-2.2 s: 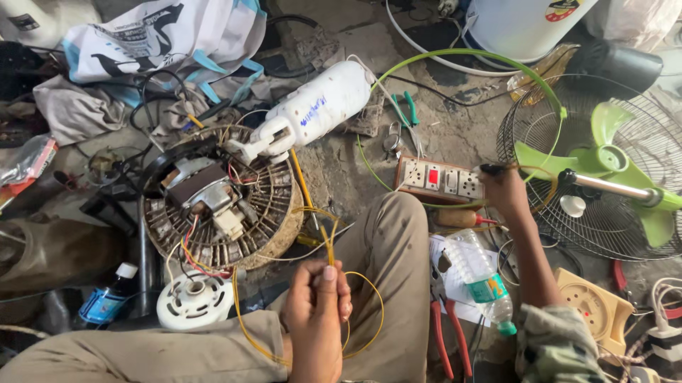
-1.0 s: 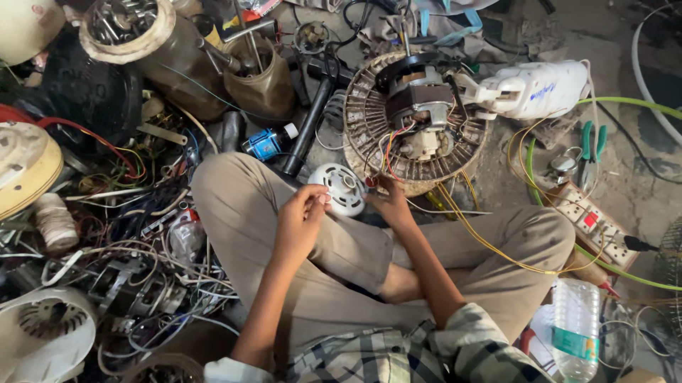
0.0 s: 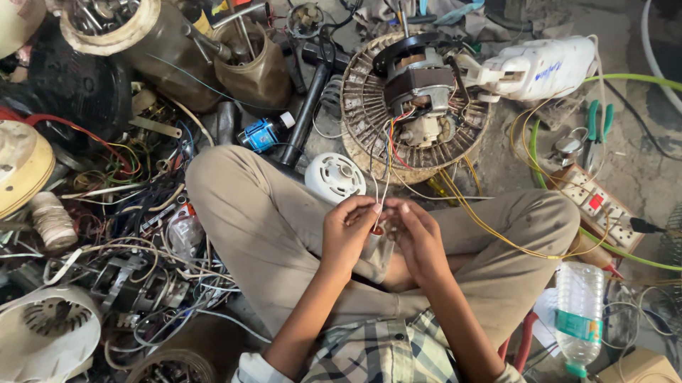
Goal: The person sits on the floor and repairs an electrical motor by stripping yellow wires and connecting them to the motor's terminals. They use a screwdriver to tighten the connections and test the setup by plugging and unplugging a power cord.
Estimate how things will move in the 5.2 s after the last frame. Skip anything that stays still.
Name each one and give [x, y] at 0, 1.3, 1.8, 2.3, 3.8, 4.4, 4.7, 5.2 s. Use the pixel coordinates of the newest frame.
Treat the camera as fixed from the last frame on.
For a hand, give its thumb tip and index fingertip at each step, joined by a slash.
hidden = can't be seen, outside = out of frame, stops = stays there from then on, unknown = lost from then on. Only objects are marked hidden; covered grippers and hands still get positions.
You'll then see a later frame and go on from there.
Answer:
white capacitor with red end and leads: [376, 236] [379, 230] [371, 220] [378, 233] [383, 238] [385, 238] [385, 236] [384, 230]
left hand: [378, 209]/[379, 205] [372, 217]/[370, 206] [360, 202]/[356, 198] [372, 221]/[367, 217] [380, 225]/[375, 226] [381, 224]/[376, 225] [388, 218]/[380, 220] [385, 206]/[375, 215]
right hand: [404, 209]/[390, 205] [390, 202]/[396, 206] [393, 203]/[401, 209] [388, 208]/[388, 211] [390, 219]/[390, 217] stops

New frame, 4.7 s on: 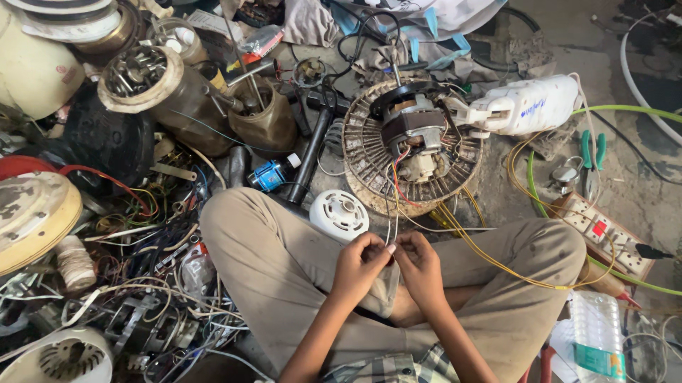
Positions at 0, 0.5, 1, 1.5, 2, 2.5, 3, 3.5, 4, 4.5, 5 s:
white capacitor with red end and leads: [390, 266] [389, 258] [390, 247] [362, 251] [395, 256] [390, 231] [385, 206] stops
left hand: [391, 248]/[384, 250] [388, 237]/[379, 245] [394, 240]/[387, 241] [342, 217]/[351, 228] [378, 236]/[378, 234] [385, 72]/[386, 67] [406, 71]/[403, 82] [412, 66]/[413, 76] [400, 66]/[411, 72] [402, 72]/[408, 78] [399, 71]/[404, 76]
right hand: [396, 247]/[396, 242] [394, 247]/[395, 244] [398, 245]/[397, 239] [383, 261]/[387, 253] [413, 236]/[398, 238] [422, 238]/[415, 235] [407, 251]/[409, 250] [409, 256]/[411, 253] [408, 253]/[410, 248] [408, 248]/[410, 245] [406, 243]/[408, 240]

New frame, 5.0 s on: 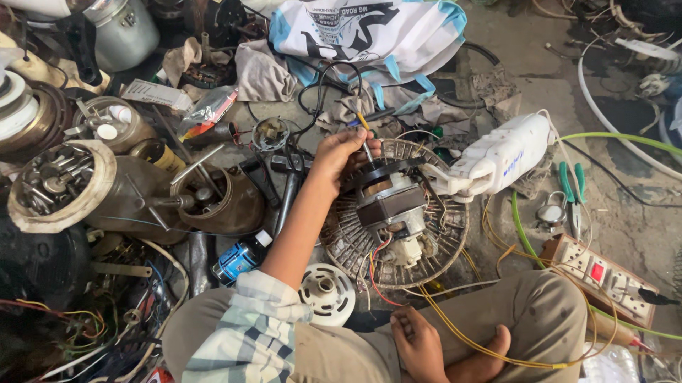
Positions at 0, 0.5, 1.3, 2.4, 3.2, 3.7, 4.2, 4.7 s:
left hand: [364, 133]/[370, 137] [367, 129]/[372, 135] [365, 129]/[369, 135] [272, 232]/[285, 235] [283, 228]/[294, 229] [289, 231]/[300, 233] [290, 236]/[303, 238] [291, 236]/[303, 238]
right hand: [395, 322]/[397, 317] [394, 321]/[396, 318] [393, 323]/[395, 319] [389, 315]/[393, 311] [388, 327]/[390, 317] [385, 332]/[385, 321] stops

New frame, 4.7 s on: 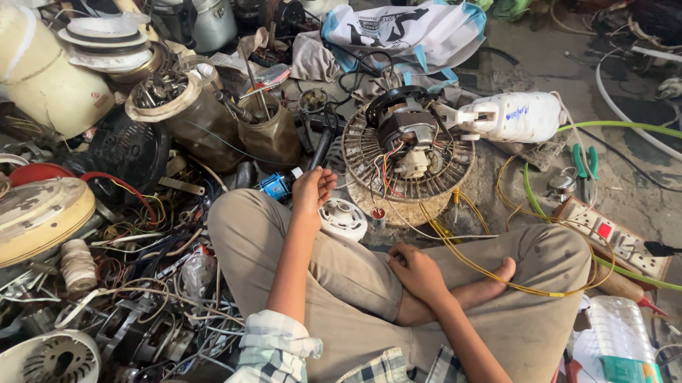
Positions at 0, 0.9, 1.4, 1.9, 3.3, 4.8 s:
yellow twin wire: [490, 274] [490, 274] [490, 274] [490, 274] [490, 274] [541, 277]
left hand: [318, 169]/[328, 173] [319, 169]/[328, 174] [318, 172]/[327, 177] [318, 175]/[326, 179] [321, 174]/[327, 178] [444, 280]/[444, 277]
right hand: [389, 261]/[392, 254] [389, 262]/[391, 256] [390, 264]/[406, 229] [399, 253]/[418, 216] [414, 242]/[437, 203] [608, 258]/[591, 253]

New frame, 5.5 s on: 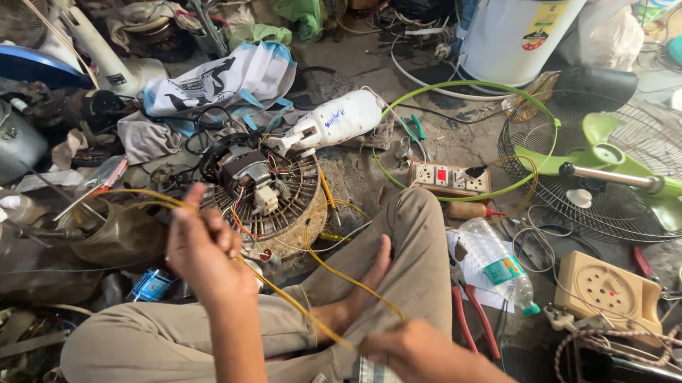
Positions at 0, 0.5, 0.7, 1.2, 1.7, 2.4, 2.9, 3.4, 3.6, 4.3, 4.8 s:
yellow twin wire: [304, 311] [371, 331] [371, 325] [363, 323] [353, 347] outside outside stops
left hand: [181, 207]/[202, 189] [219, 283]/[231, 284] [202, 323]/[210, 323] [188, 335]/[181, 338] [230, 310]/[235, 314] [219, 325]/[224, 324] [178, 318]/[180, 321] [187, 311]/[189, 314] [195, 304]/[197, 309] stops
right hand: [383, 361]/[376, 357] [476, 208]/[473, 206] [481, 176]/[483, 174] [481, 177]/[482, 171] [471, 204]/[468, 208] [344, 266]/[340, 267] [339, 224]/[336, 227] [333, 217]/[328, 221] stops

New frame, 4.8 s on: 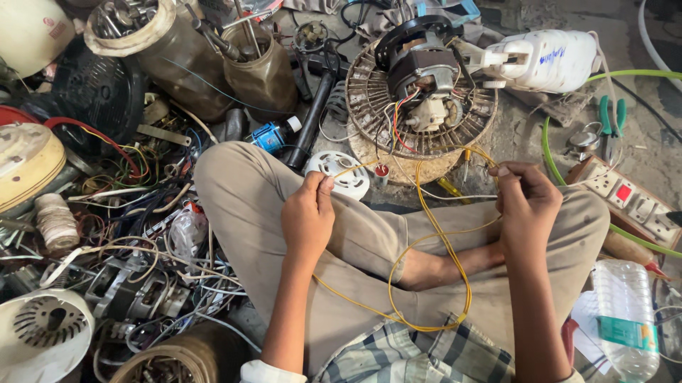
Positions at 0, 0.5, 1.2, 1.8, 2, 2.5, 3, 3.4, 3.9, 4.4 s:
right hand: [506, 169]/[496, 171] [503, 174]/[495, 176] [509, 178]/[501, 176] [499, 179]/[493, 178] [498, 181]/[492, 180] [499, 182]/[493, 182] [517, 182]/[511, 181] [516, 182]/[510, 182] [471, 154]/[463, 153] [479, 152]/[471, 151]

